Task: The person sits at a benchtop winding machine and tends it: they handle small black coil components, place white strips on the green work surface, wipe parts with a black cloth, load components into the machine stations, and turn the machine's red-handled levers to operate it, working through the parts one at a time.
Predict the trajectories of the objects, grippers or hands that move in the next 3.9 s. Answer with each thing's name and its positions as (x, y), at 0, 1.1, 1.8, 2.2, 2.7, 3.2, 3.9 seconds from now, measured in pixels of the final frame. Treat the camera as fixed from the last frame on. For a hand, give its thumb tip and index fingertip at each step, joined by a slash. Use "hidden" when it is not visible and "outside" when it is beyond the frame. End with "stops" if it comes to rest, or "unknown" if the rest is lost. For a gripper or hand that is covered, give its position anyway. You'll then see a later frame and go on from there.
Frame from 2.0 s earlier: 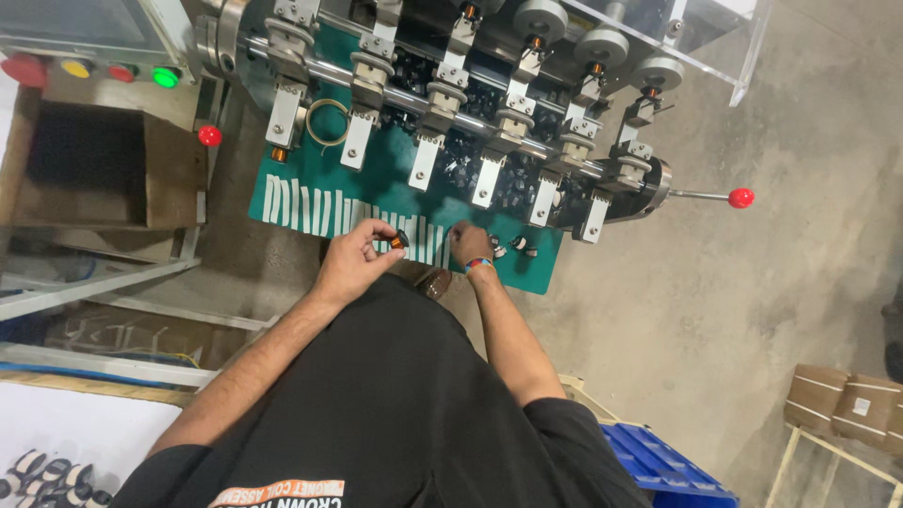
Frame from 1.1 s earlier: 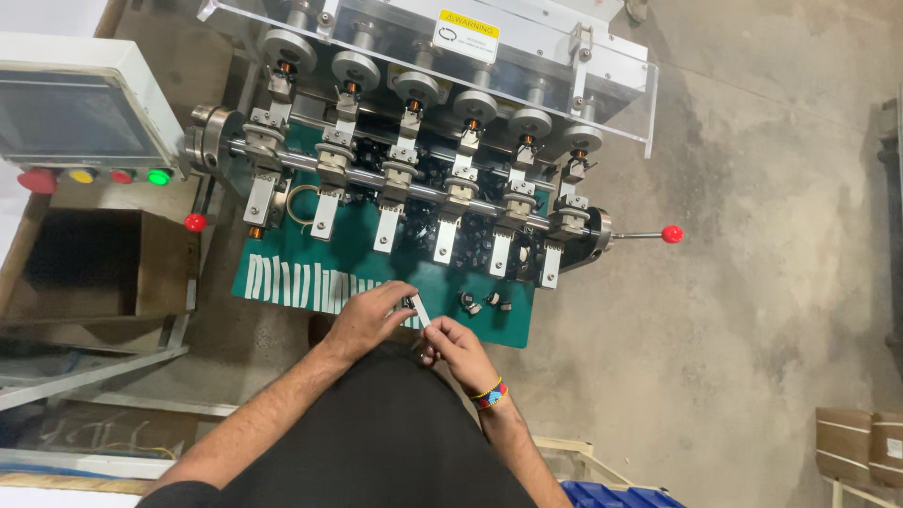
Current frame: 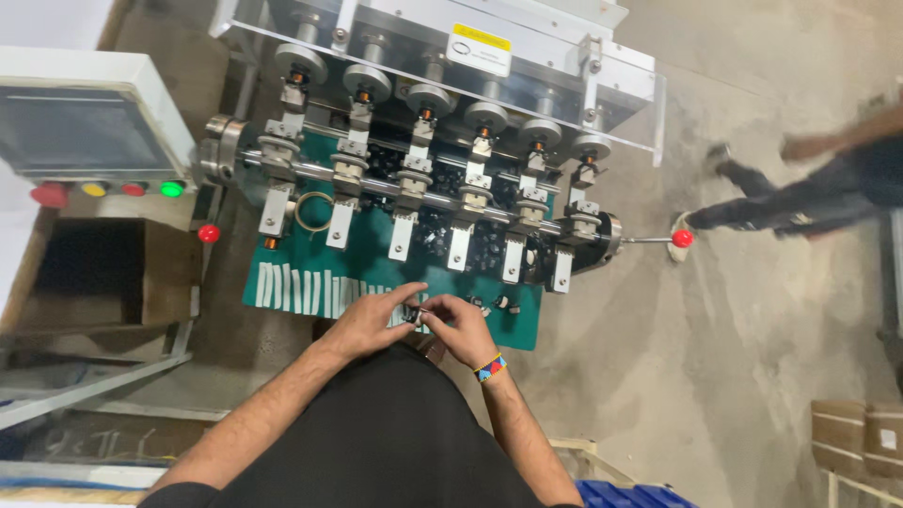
copper-wound black coil: (413, 315) (463, 303) stops
copper-wound black coil: (271, 243) (271, 243) (219, 279) (342, 304) (389, 309) (398, 294) (373, 309)
left hand: (412, 328)/(423, 282) (321, 250)/(324, 246) (237, 280)/(237, 266) (328, 310)/(341, 292) (380, 318)/(391, 290) (398, 300)/(391, 287) (375, 321)/(364, 291)
right hand: (425, 317)/(424, 308) (412, 313)/(418, 307) (284, 243)/(272, 266) (357, 286)/(348, 329) (411, 287)/(410, 289) (384, 339)/(380, 348) (407, 325)/(409, 322)

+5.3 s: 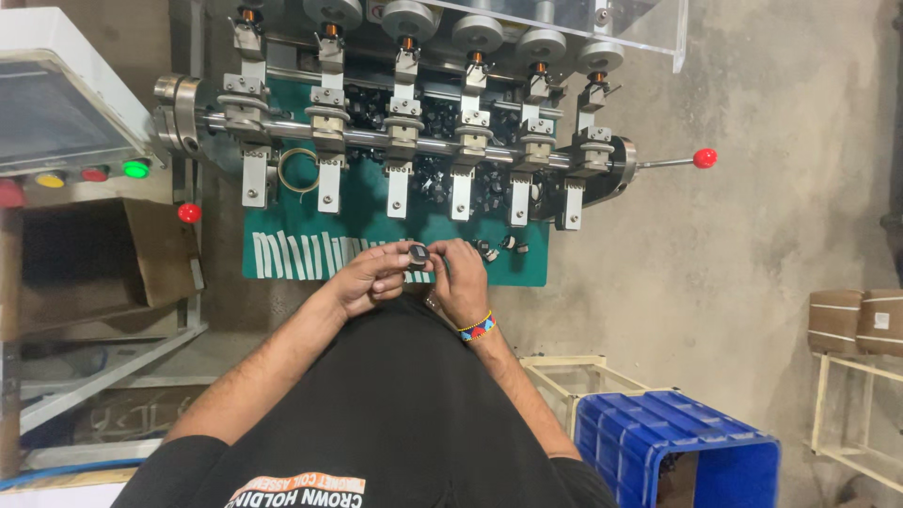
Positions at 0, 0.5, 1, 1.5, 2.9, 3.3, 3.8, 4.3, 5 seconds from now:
copper-wound black coil: (419, 254) (448, 274) (472, 291) (509, 259) hidden hidden hidden hidden hidden
white tape strip: (427, 257) (453, 275) hidden hidden hidden hidden hidden hidden hidden
left hand: (403, 258)/(418, 253) (449, 290)/(456, 248) (476, 292)/(450, 260) (444, 246)/(434, 205) (419, 195)/(419, 182) (414, 197)/(416, 189) (407, 196)/(406, 190) (418, 187)/(408, 189) (339, 232)/(357, 233)
right hand: (433, 255)/(432, 251) (461, 277)/(455, 267) (480, 301)/(476, 286) (501, 283)/(504, 270) (467, 343)/(470, 348) (464, 343)/(470, 345) (464, 341)/(470, 341) (461, 342)/(467, 346) (409, 253)/(415, 238)

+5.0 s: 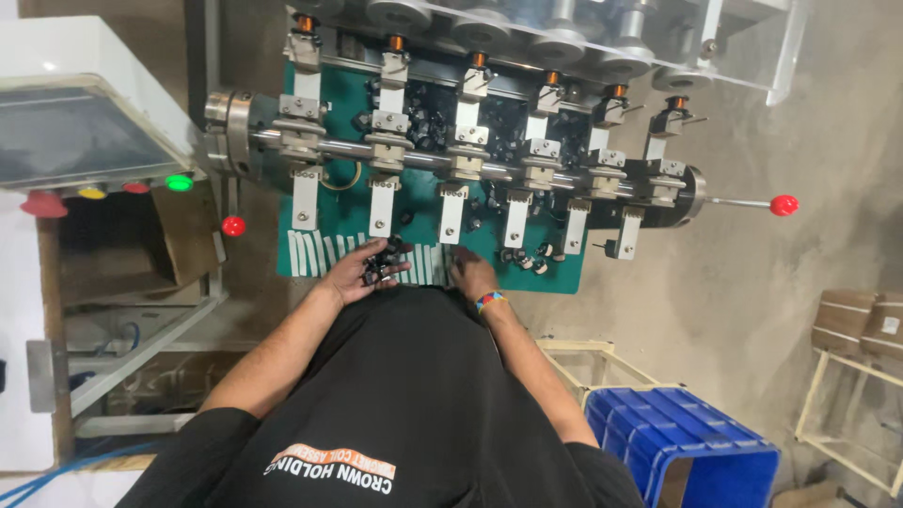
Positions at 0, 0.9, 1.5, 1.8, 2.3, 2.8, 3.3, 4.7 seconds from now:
handful of empty black bobbins: (384, 261) (421, 251) (557, 292) (556, 286) (520, 282) (545, 289) (539, 287) (508, 283)
empty black bobbin: hidden hidden hidden (580, 278) (614, 258) stops
left hand: (380, 240)/(397, 240) (440, 242)/(433, 233) (561, 299)/(564, 277) (564, 292)/(566, 268) (537, 290)/(532, 273) (557, 295)/(559, 275) (552, 293)/(554, 271) (519, 288)/(519, 262)
right hand: (447, 260)/(453, 245) (460, 231)/(464, 214) (558, 275)/(539, 274) (575, 278)/(564, 273) (606, 255)/(593, 255) (552, 279)/(540, 267) (560, 280)/(540, 275) (512, 274)/(502, 263)

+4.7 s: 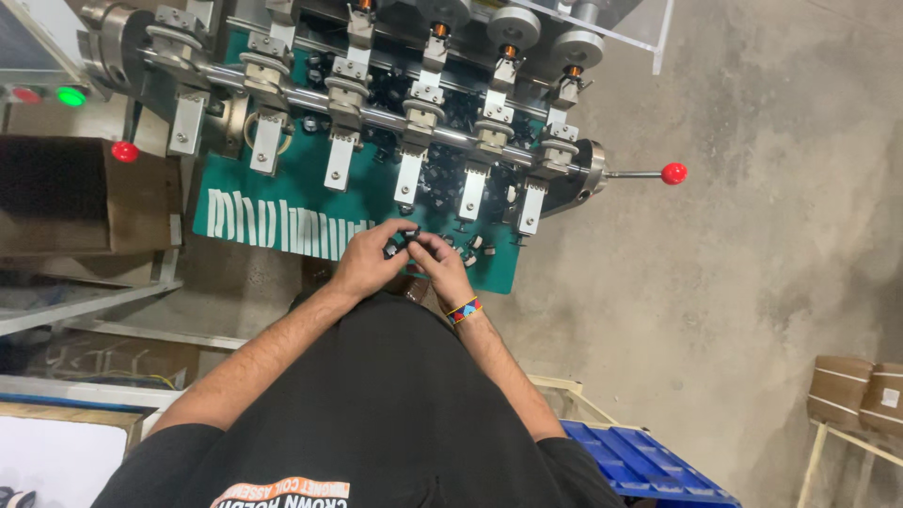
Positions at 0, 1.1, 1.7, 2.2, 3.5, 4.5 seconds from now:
handful of empty black bobbins: (397, 244) (312, 254) (276, 233) (258, 215) (204, 207) hidden
empty black bobbin: (412, 237) (344, 228) (338, 203) (334, 196) stops
empty black bobbin: hidden hidden hidden hidden (215, 204) (188, 166)
left hand: (408, 251)/(410, 224) (326, 228)/(331, 220) (284, 234)/(294, 224) (271, 209)/(275, 211) (216, 220)/(201, 172) (218, 274)/(216, 264)
right hand: (415, 247)/(410, 238) (354, 227)/(351, 227) (356, 207)/(345, 208) (285, 227)/(295, 207) (239, 209)/(237, 213) (196, 166)/(192, 169)

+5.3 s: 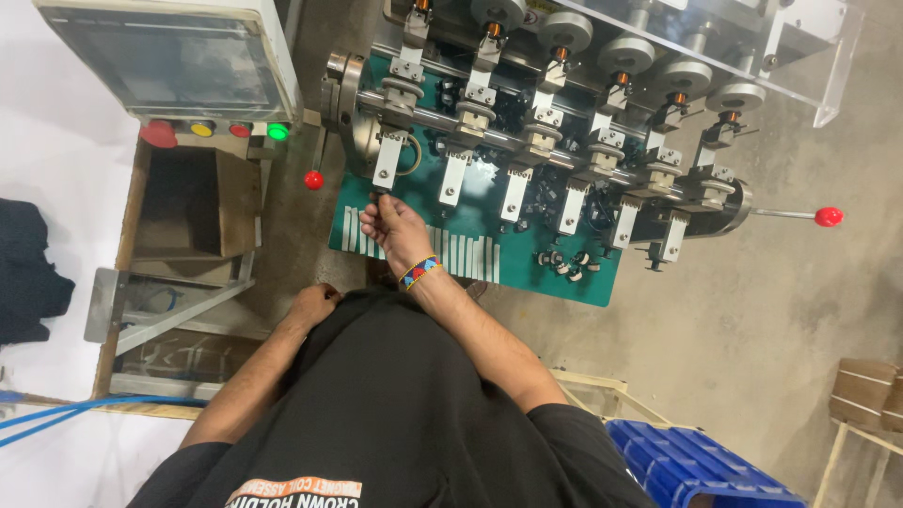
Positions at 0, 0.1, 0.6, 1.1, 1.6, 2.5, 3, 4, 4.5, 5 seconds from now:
bunch of taped black coils: (567, 264) (567, 264) (567, 264) (573, 268) (563, 262) (559, 254) (559, 244) (556, 245) (558, 238) (524, 246)
left hand: (348, 290)/(341, 289) (346, 293)/(338, 292) (349, 295)/(345, 294) (371, 302)/(363, 301) (416, 303)/(407, 304) (440, 327)/(428, 327) (438, 327)/(428, 327) (433, 327)/(423, 328) (420, 352)/(408, 353) (383, 391)/(376, 396)
right hand: (384, 190)/(371, 193) (384, 190)/(371, 193) (392, 266)/(395, 250) (569, 265)/(593, 257) (539, 263)/(562, 240) (550, 268)/(556, 247) (546, 264)/(547, 241) (553, 264)/(556, 245) (552, 246)/(558, 235) (516, 235)/(511, 246)

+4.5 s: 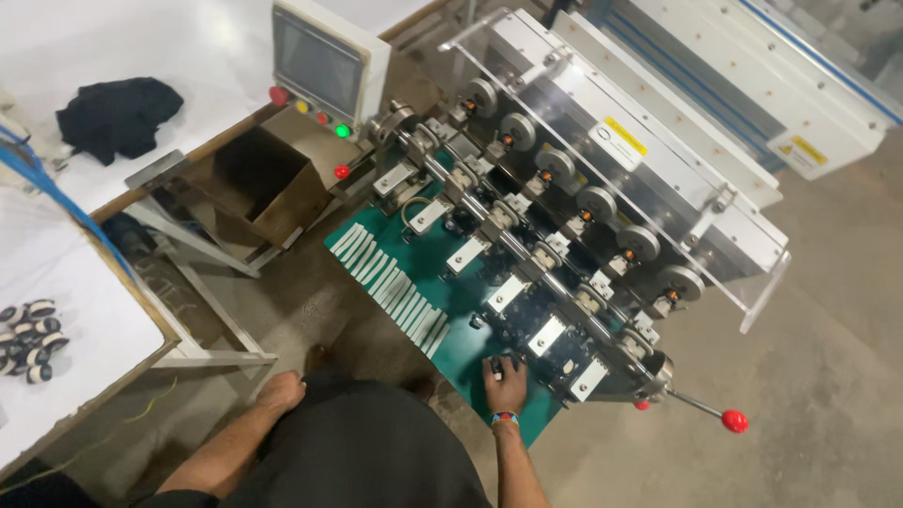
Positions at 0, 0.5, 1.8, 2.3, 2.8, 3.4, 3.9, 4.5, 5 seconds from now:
bunch of taped black coils: (501, 367) (461, 347) (77, 335) hidden hidden hidden hidden hidden hidden
left hand: (313, 378)/(303, 376) (254, 391)/(246, 395) (161, 424)/(163, 434) (253, 367)/(248, 369) (327, 334)/(320, 332) (335, 326)/(330, 323) (324, 285)/(322, 286) (373, 269)/(375, 259) (419, 385)/(419, 377)
right hand: (485, 359)/(497, 356) (455, 321)/(448, 332) (262, 326)/(267, 309) (370, 458)/(374, 464) (435, 424)/(434, 431) (454, 324)/(472, 322) (398, 232)/(407, 204) (402, 259)/(407, 256) (413, 398)/(416, 400)

